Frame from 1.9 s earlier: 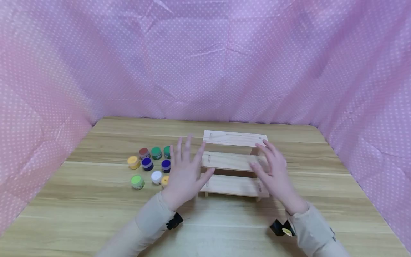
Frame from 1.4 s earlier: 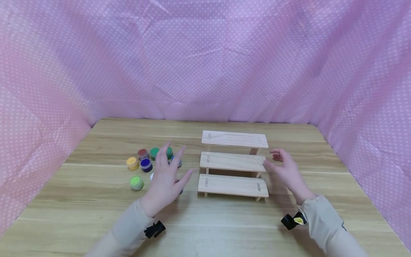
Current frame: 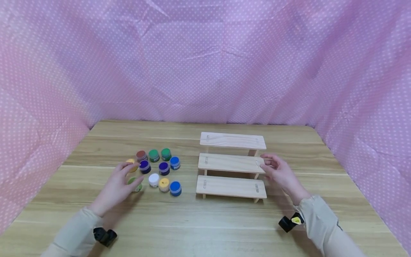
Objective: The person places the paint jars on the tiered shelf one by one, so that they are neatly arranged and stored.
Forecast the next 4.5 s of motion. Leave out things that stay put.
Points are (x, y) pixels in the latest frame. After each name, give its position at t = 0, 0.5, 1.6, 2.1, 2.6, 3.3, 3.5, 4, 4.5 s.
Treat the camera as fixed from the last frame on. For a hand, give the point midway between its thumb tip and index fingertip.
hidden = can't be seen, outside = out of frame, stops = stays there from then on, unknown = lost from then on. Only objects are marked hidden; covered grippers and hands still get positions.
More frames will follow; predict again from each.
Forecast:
lime green paint jar: (135, 184) (135, 184) (134, 187) (133, 187) (133, 187) (131, 176) (133, 171) (149, 163) (173, 155)
left hand: (138, 172) (141, 178) (134, 187) (133, 189) (134, 189) (130, 175) (132, 170) (149, 161) (173, 154)

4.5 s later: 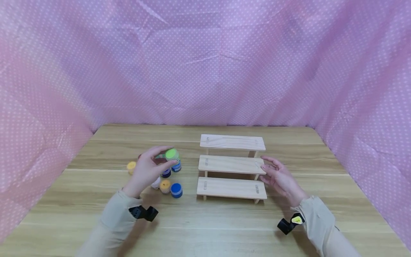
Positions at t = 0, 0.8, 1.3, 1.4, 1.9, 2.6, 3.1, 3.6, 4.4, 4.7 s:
lime green paint jar: (172, 156) (217, 143) (239, 141) (241, 140) (245, 140) (248, 139) stops
left hand: (173, 155) (219, 142) (242, 140) (244, 140) (248, 140) (252, 139) (250, 139) (251, 139) (247, 135) (242, 136)

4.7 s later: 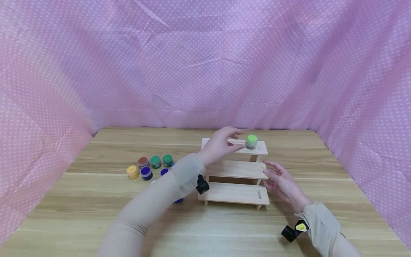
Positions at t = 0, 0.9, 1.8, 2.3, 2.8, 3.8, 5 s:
left hand: (244, 140) (200, 153) (163, 168) (156, 177) (155, 186) stops

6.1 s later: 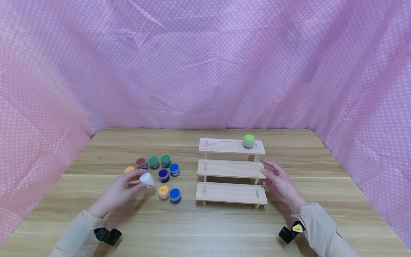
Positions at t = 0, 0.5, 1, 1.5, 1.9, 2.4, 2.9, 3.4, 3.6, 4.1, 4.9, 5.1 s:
white paint jar: (147, 180) (151, 172) (162, 168) (175, 164) (186, 158) (198, 154) (211, 146) (220, 141) (222, 140) (227, 139) (233, 140) (234, 141)
left hand: (144, 180) (149, 173) (159, 167) (173, 163) (185, 157) (197, 153) (210, 146) (220, 140) (222, 139) (227, 138) (235, 140) (236, 140)

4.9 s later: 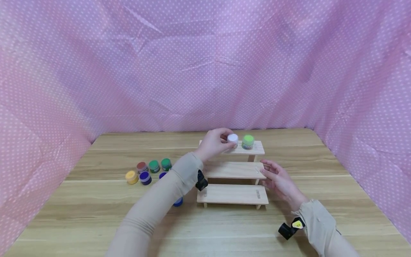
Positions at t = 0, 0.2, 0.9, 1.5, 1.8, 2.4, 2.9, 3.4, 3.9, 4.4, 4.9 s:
left hand: (234, 141) (235, 141) (236, 142) (233, 137) (231, 138) (217, 144) (198, 147) (180, 154) (167, 170) (165, 185) (165, 192)

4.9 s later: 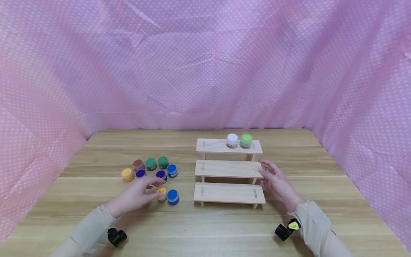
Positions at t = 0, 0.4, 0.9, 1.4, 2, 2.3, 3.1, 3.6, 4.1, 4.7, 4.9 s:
yellow paint jar: (162, 193) (161, 193) (162, 194) (161, 193) (161, 194) (160, 194) (154, 189) (158, 183) (168, 173) (182, 169) (186, 166)
left hand: (161, 190) (162, 193) (162, 195) (161, 196) (162, 196) (161, 195) (155, 190) (159, 183) (170, 172) (182, 169) (187, 165)

